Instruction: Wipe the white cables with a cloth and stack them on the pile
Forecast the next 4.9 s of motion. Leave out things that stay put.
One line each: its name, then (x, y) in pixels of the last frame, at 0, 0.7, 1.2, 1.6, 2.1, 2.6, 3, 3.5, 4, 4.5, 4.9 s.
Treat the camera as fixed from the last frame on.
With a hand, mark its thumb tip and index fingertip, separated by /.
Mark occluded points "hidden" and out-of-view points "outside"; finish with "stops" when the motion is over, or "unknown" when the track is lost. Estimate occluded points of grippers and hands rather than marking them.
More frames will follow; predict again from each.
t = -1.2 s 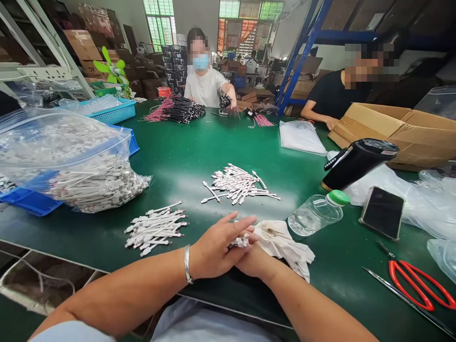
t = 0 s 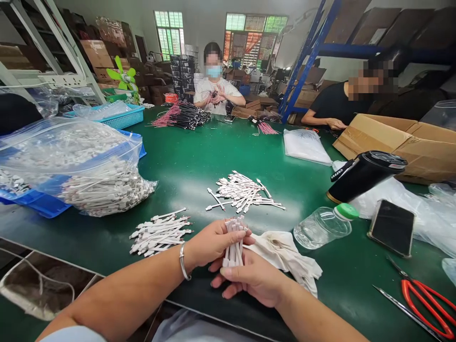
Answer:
bunch of short white cables: (234, 245) (237, 242) (239, 239) (239, 238) (240, 233) (240, 233) (242, 234) (238, 233) (235, 234) (232, 239) (230, 234)
left hand: (247, 233)/(250, 236) (243, 235)/(248, 222) (244, 227)/(251, 224) (240, 221)/(244, 235) (244, 226)/(246, 231) (243, 224)/(244, 225) (242, 225)/(243, 222) (240, 221)/(242, 220) (243, 222)/(248, 230) (245, 228)/(246, 231) (242, 219)/(239, 220)
right hand: (221, 275)/(215, 262) (228, 255)/(221, 255) (229, 247)/(226, 249) (231, 245)/(227, 247) (233, 242)/(231, 239) (240, 233)/(234, 231) (237, 234)/(234, 233) (242, 231)/(236, 234) (236, 236)/(231, 232) (229, 246)/(228, 262) (240, 239)/(241, 251)

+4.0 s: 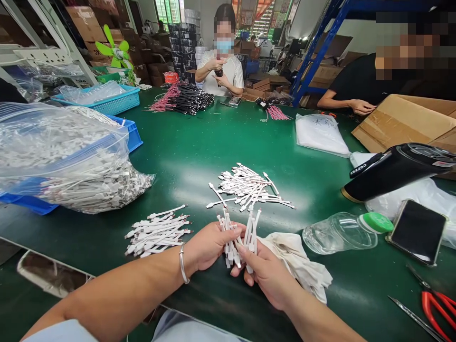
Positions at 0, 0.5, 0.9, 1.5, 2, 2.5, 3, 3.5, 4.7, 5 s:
bunch of short white cables: (238, 239) (235, 246) (232, 240) (233, 239) (233, 239) (233, 241) (232, 242) (230, 243) stops
left hand: (248, 230)/(253, 235) (249, 236)/(250, 236) (246, 226)/(243, 224) (247, 228)/(245, 227) (247, 229)/(245, 227) (247, 228)/(246, 227) (248, 229)/(244, 228) (248, 229)/(242, 233) (249, 231)/(243, 241) (248, 231)/(244, 232)
right hand: (239, 243)/(233, 235) (231, 254)/(229, 270) (243, 247)/(244, 258) (247, 242)/(244, 248) (246, 241)/(245, 250) (247, 241)/(248, 249) (245, 241)/(246, 249) (244, 242)/(244, 251) (249, 236)/(244, 250) (242, 250)/(242, 255)

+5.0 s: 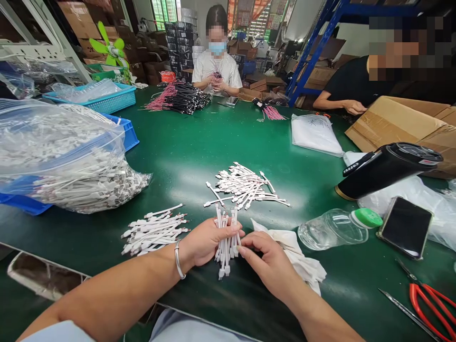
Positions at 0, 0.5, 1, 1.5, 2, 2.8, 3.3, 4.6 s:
bunch of short white cables: (227, 242) (228, 244) (229, 245) (229, 246) (230, 247) (232, 243) stops
left hand: (244, 227)/(240, 229) (246, 230)/(245, 231) (243, 226)/(242, 228) (241, 223)/(240, 225) (239, 222)/(240, 222) (230, 209)/(240, 218) (230, 211)/(243, 218) (225, 202)/(246, 225)
right hand: (239, 247)/(239, 252) (240, 239)/(242, 248) (236, 248)/(233, 250) (240, 254)/(239, 261) (231, 259)/(231, 264) (233, 254)/(234, 259) (239, 241)/(241, 252) (241, 242)/(248, 218)

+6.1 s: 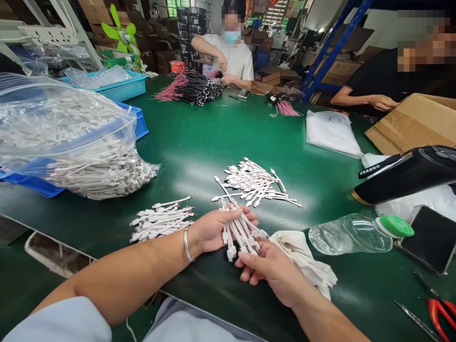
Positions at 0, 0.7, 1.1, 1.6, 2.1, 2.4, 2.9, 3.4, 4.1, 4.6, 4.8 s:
bunch of short white cables: (239, 233) (238, 230) (252, 256) (250, 251) (249, 252) (252, 249) (259, 241) (258, 241) (254, 241) stops
left hand: (243, 211)/(249, 210) (258, 232)/(270, 233) (262, 325)/(279, 234) (249, 209)/(246, 206) (250, 223)/(242, 206) (247, 208)/(241, 206) (252, 230)/(245, 214) (247, 216)/(242, 210) (246, 210)/(242, 210) (249, 211)/(243, 218) (247, 210)/(242, 215)
right hand: (240, 252)/(239, 253) (267, 237)/(232, 268) (242, 273)/(232, 255) (240, 270)/(232, 259) (243, 271)/(232, 263) (239, 256)/(235, 248) (246, 243)/(241, 241) (247, 242)/(243, 241) (242, 248)/(241, 247) (240, 253)/(237, 256) (241, 250)/(238, 255)

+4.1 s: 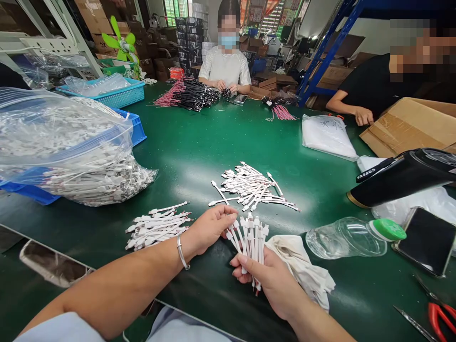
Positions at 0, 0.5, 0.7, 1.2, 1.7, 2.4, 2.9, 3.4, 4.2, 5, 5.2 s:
bunch of short white cables: (250, 246) (246, 249) (247, 248) (247, 248) (245, 250) (245, 250) (247, 249) (235, 262) (236, 261) (230, 274) (230, 274)
left hand: (241, 215)/(238, 215) (244, 217)/(239, 223) (242, 215)/(238, 220) (242, 216)/(239, 219) (248, 222)/(241, 223) (244, 219)/(241, 217) (245, 238)/(244, 215) (249, 232)/(246, 238) (250, 228)/(242, 238) (251, 246)/(247, 241) (252, 247)/(248, 240)
right hand: (238, 254)/(237, 252) (236, 259)/(233, 262) (237, 256)/(235, 261) (237, 253)/(235, 265) (237, 259)/(234, 267) (236, 262)/(234, 265) (238, 259)/(234, 264) (233, 280)/(228, 291) (235, 279)/(229, 292) (228, 300)/(223, 307) (230, 303)/(224, 308)

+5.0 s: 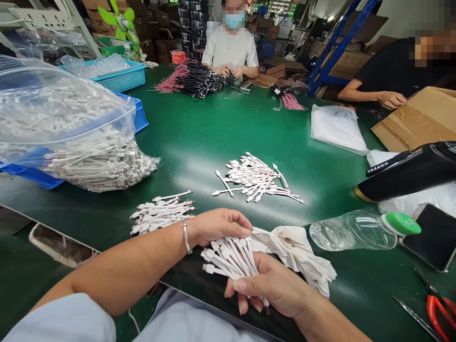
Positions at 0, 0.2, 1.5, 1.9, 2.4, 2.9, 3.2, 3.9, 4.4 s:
bunch of short white cables: (234, 261) (235, 261) (239, 245) (236, 238) (236, 237) (235, 235) (235, 236) (232, 234) (233, 232)
left hand: (257, 235)/(251, 231) (258, 236)/(252, 230) (251, 225)/(244, 218) (245, 218)/(241, 210) (246, 215)/(244, 211) (248, 218)/(243, 208) (247, 218)/(243, 208) (244, 218)/(241, 206) (240, 216)/(242, 205)
right hand: (233, 286)/(227, 292) (235, 288)/(228, 293) (237, 262)/(230, 263) (243, 243)/(243, 257) (244, 246)/(238, 256) (246, 239)/(241, 246) (253, 237)/(243, 241) (245, 245)/(238, 249) (241, 255)/(240, 252)

